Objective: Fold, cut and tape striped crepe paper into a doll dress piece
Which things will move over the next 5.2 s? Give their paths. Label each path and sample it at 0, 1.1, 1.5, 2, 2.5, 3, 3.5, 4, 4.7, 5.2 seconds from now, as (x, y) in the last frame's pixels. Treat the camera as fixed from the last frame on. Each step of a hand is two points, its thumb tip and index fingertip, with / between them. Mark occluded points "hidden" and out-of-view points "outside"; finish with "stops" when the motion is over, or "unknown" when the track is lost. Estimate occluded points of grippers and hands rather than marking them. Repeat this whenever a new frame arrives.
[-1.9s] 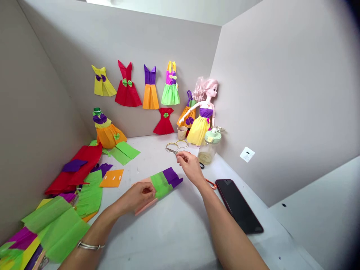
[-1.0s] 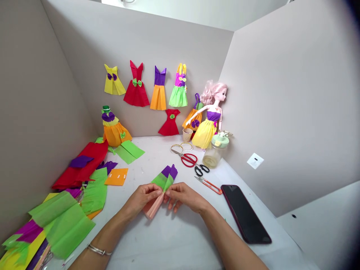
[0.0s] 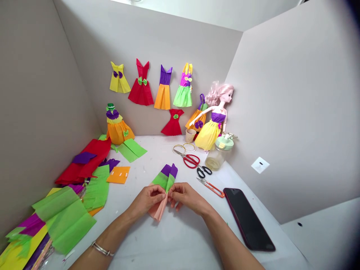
purple, green and peach striped crepe paper: (164, 187) (163, 191) (162, 189) (162, 190) (167, 187) (169, 194) (165, 192) (162, 198) stops
left hand: (167, 195)/(165, 197) (163, 189)/(158, 192) (156, 183)/(152, 185) (159, 186)/(155, 188) (164, 196)/(166, 200) (161, 191)/(160, 194) (157, 192)/(162, 185) (159, 187)/(163, 184) (158, 185)/(162, 187) (157, 185)/(162, 187)
right hand: (167, 196)/(170, 198) (173, 196)/(173, 195) (176, 194)/(175, 193) (173, 183)/(176, 182) (173, 185)/(176, 180) (180, 184)/(179, 186) (176, 185)/(176, 186) (171, 189)/(171, 192) stops

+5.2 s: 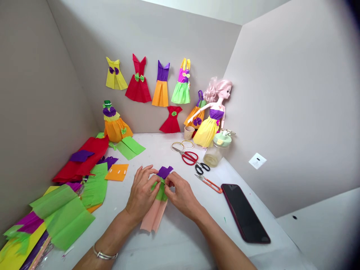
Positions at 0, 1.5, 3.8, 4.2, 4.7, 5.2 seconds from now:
purple, green and peach striped crepe paper: (159, 196) (161, 198) (152, 185) (147, 183) (141, 181) (146, 184)
right hand: (168, 186)/(167, 188) (167, 185)/(166, 188) (178, 171)/(180, 174) (179, 169)/(179, 172) (173, 182)/(174, 172) (181, 183)/(178, 173)

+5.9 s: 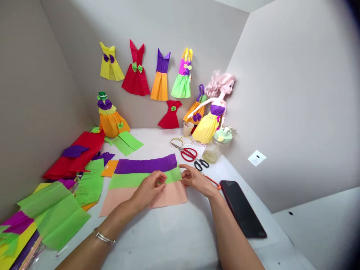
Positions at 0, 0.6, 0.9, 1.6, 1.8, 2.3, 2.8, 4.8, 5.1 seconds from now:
large red-handled scissors: (184, 151) (184, 151) (184, 151) (184, 151) (184, 151) (184, 151) (184, 151) hidden (202, 222)
left hand: (165, 184)/(166, 181) (176, 177)/(174, 177) (174, 177)/(173, 176) (173, 176)/(172, 175) (170, 168)/(170, 168) (177, 200)/(181, 201) (173, 199)/(178, 201) (179, 190)/(184, 194) (179, 191)/(184, 193)
right hand: (182, 182)/(176, 168) (178, 179)/(176, 168) (182, 178)/(178, 167) (186, 173)/(182, 166) (188, 172)/(184, 166) (203, 165)/(196, 162) (186, 152)/(186, 149) unknown

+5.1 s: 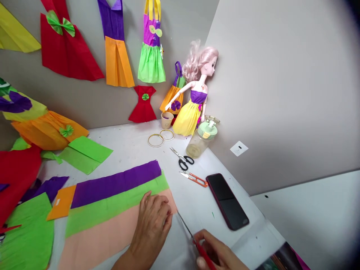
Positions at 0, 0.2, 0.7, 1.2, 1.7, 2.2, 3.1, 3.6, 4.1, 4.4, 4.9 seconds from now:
large red-handled scissors: (195, 241) (193, 240) (191, 236) (193, 237) (193, 238) (187, 233) (186, 229) (186, 228) (184, 222) (182, 217) (182, 217)
right hand: (193, 258)/(196, 252) (196, 268)/(197, 248) (189, 241)/(191, 245) (194, 241)/(192, 246) (195, 245)/(189, 247) (181, 238)/(185, 239) (181, 234)/(187, 241) (182, 230)/(187, 241) (179, 225)/(186, 234) (177, 219)/(183, 228) (178, 222)/(185, 232)

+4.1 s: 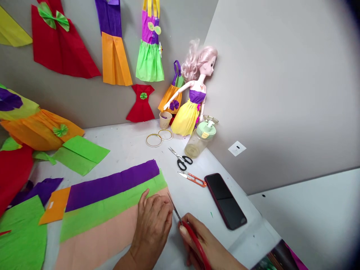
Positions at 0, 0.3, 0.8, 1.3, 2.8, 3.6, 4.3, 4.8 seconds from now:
large red-handled scissors: (183, 224) (182, 219) (182, 219) (180, 214) (179, 208) (176, 202) (175, 199) (174, 195)
right hand: (179, 226)/(185, 236) (177, 220)/(182, 229) (178, 224)/(184, 233) (179, 215)/(182, 228) (176, 209)/(181, 221) (171, 204)/(177, 212) (172, 199)/(175, 209) (169, 196)/(174, 205)

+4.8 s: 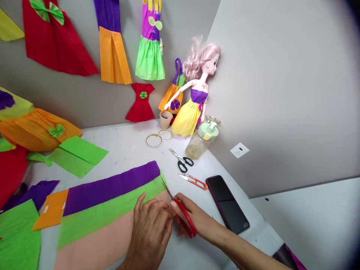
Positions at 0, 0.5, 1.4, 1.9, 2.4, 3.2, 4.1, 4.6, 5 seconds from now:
large red-handled scissors: (174, 200) (174, 199) (173, 196) (172, 192) (170, 191) (169, 189) (168, 185) stops
left hand: (167, 216)/(174, 216) (166, 215)/(174, 214) (166, 215)/(171, 219) stops
right hand: (170, 201)/(175, 210) (168, 199)/(172, 209) (171, 195)/(174, 207) (168, 190)/(172, 203) (168, 191)/(171, 202) (166, 187)/(171, 200) (161, 183)/(169, 195) (164, 182)/(170, 194) (165, 181)/(169, 197)

